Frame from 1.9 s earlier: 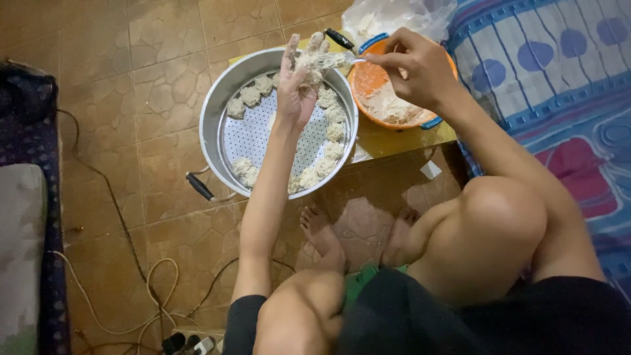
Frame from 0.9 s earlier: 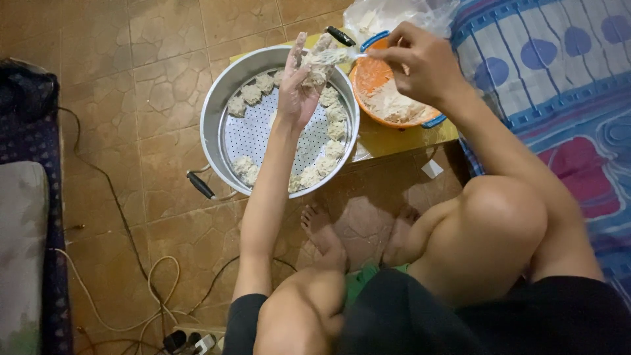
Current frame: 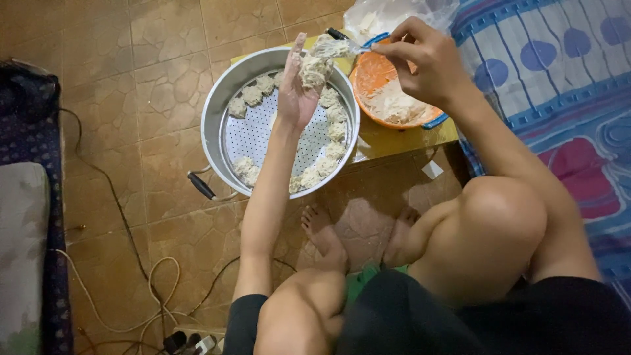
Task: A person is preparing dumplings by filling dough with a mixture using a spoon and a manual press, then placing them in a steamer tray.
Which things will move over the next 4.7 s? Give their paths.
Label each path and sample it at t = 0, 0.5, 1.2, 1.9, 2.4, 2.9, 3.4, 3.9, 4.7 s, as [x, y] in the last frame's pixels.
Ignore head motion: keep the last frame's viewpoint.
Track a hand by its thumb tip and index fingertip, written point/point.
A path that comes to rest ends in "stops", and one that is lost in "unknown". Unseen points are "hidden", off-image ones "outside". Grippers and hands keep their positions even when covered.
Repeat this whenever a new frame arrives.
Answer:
metal fork: [361, 49] [357, 62] [410, 62] [396, 89] [399, 87] [368, 48] [351, 72] [363, 58] [357, 59]
left hand: [298, 60]/[302, 33] [294, 59]/[300, 34] [315, 73]/[298, 44] [317, 76]/[305, 44] [304, 65]/[306, 43] [296, 64]/[307, 42] [319, 71]/[307, 40] [310, 74]/[296, 42] [303, 70]/[285, 35]
right hand: [389, 51]/[376, 51] [392, 62]/[371, 61] [437, 60]/[432, 55] [406, 84]/[412, 80] [415, 85]/[415, 89] [395, 58]/[379, 51] [375, 73]/[357, 73] [396, 55]/[378, 55] [385, 58]/[369, 58]

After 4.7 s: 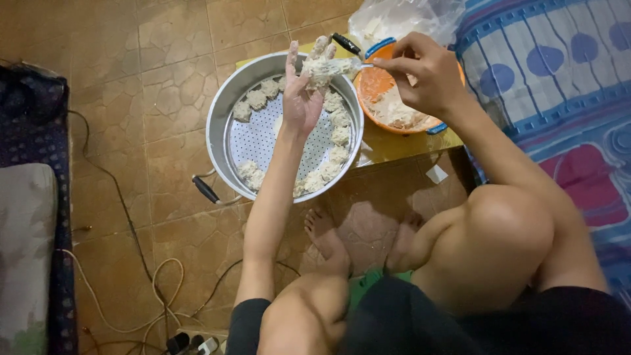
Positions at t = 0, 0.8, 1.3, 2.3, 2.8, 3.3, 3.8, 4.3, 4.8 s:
metal fork: [365, 65] [354, 76] [365, 65] [364, 72] [368, 74] [357, 72] [390, 49] [385, 50] [381, 50]
sticky dumpling lump: [319, 71] [324, 78] [322, 77] [324, 84] [319, 79] [314, 76] [315, 74] [322, 79] [323, 81]
left hand: [311, 75]/[293, 40] [315, 78]/[299, 46] [307, 74]/[304, 49] [307, 69]/[320, 50] [299, 69]/[312, 51] [300, 68]/[303, 47] [303, 67]/[302, 46] [309, 69]/[311, 52] [310, 72]/[312, 54]
right hand: [393, 64]/[377, 64] [379, 77]/[362, 79] [391, 66]/[377, 65] [395, 71]/[375, 71] [401, 70]/[382, 72] [385, 71]/[369, 73] [420, 53]/[408, 48] [416, 93]/[423, 86] [418, 93]/[421, 96]

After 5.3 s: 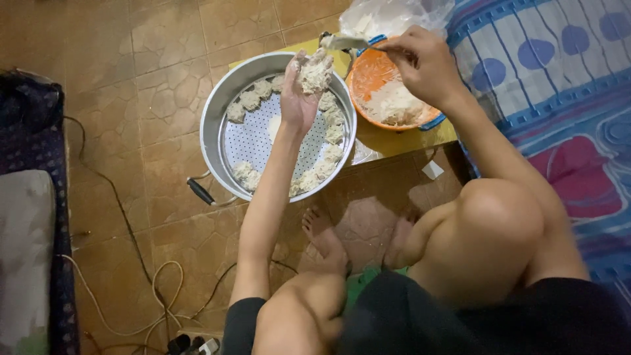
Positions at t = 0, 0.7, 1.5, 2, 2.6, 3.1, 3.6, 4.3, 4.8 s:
metal fork: [367, 45] [350, 70] [358, 54] [360, 50] [357, 53] [356, 54] [343, 61] [342, 57] [339, 62]
sticky dumpling lump: [315, 74] [318, 73] [311, 73] [311, 71] [315, 73] [308, 70] [304, 67] [300, 65] [294, 66]
left hand: [295, 67]/[304, 49] [310, 71]/[303, 44] [301, 70]/[297, 41] [301, 70]/[294, 39] [300, 69]/[298, 39] [286, 71]/[290, 40] [281, 71]/[283, 40] [275, 75]/[277, 39] [261, 76]/[265, 41]
right hand: [388, 50]/[378, 48] [369, 72]/[357, 71] [381, 56]/[373, 54] [383, 52]/[372, 51] [380, 54]/[371, 52] [379, 55]/[371, 52] [369, 65]/[352, 65] [365, 64]/[348, 61] [363, 70]/[347, 67]

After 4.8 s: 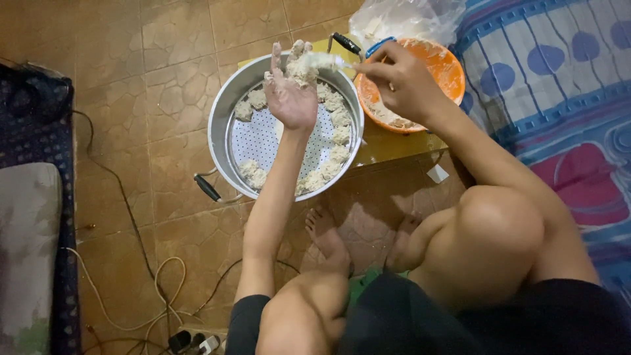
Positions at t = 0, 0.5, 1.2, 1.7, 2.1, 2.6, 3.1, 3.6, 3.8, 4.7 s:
metal fork: [348, 65] [347, 77] [357, 78] [363, 71] [357, 77] [369, 63] [356, 91] [367, 80] [367, 81] [361, 86]
sticky dumpling lump: [303, 68] [302, 68] [301, 70] [303, 71] [307, 70] [322, 67] [308, 68] [316, 66] [316, 66] [312, 62]
left hand: [270, 78]/[275, 43] [267, 80]/[275, 42] [268, 80]/[275, 42] [267, 80]/[276, 43] [275, 78]/[283, 40] [294, 68]/[300, 39] [289, 85]/[281, 41] [297, 69]/[286, 42] [304, 72]/[278, 43] [314, 81]/[295, 43]
right hand: [372, 74]/[356, 71] [373, 81]/[355, 79] [378, 81]/[367, 77] [386, 73]/[373, 69] [378, 76]/[367, 74] [392, 67]/[380, 63] [379, 91]/[370, 88] [392, 81]/[379, 80] stops

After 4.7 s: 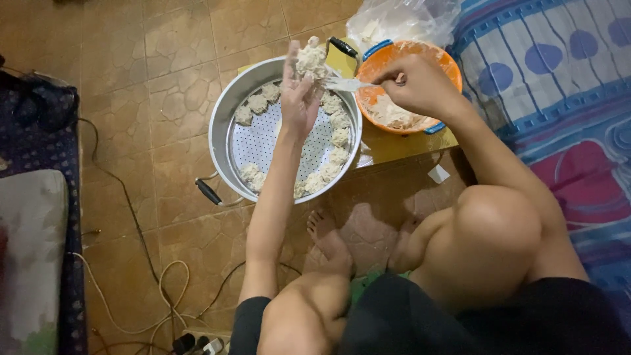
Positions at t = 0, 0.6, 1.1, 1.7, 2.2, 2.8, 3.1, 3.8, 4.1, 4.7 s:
metal fork: [361, 85] [360, 85] [358, 59] [349, 80] [350, 61] [356, 51] [350, 62] [410, 76] hidden hidden
sticky dumpling lump: [312, 61] [316, 74] [316, 73] [314, 74] [319, 70] [319, 71] [321, 70] [315, 76] [319, 78] [322, 78]
left hand: [314, 80]/[295, 43] [290, 73]/[312, 53] [287, 73]/[307, 50] [283, 71]/[303, 53] [283, 72]/[310, 52] [284, 73]/[311, 52] [285, 72]/[314, 50] [288, 69]/[306, 50] [295, 68]/[313, 55] [294, 68]/[315, 55]
right hand: [389, 84]/[377, 81] [388, 85]/[376, 82] [386, 68]/[368, 63] [385, 83]/[363, 81] [379, 68]/[360, 65] [384, 61]/[364, 58] [382, 68]/[360, 65] [437, 79]/[424, 73] [410, 96]/[420, 90] [415, 97]/[410, 101]

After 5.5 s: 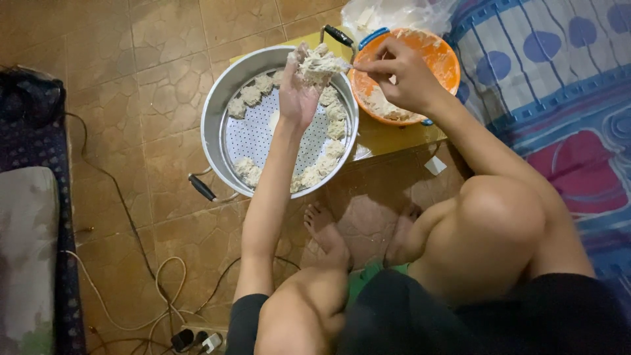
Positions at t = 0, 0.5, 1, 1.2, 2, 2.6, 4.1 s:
sticky dumpling lump: [317, 68] [310, 63] [306, 60] [308, 61] [308, 64] [311, 63] [303, 62]
left hand: [292, 59]/[308, 42] [304, 66]/[296, 41] [295, 61]/[287, 38] [296, 63]/[287, 38] [294, 64]/[291, 38] [294, 62]/[296, 39] [284, 61]/[292, 38]
right hand: [371, 72]/[355, 70] [389, 56]/[370, 58] [386, 60]/[364, 60] [379, 70]/[354, 73] [382, 63]/[356, 66] [382, 58]/[354, 60] [380, 64]/[358, 65]

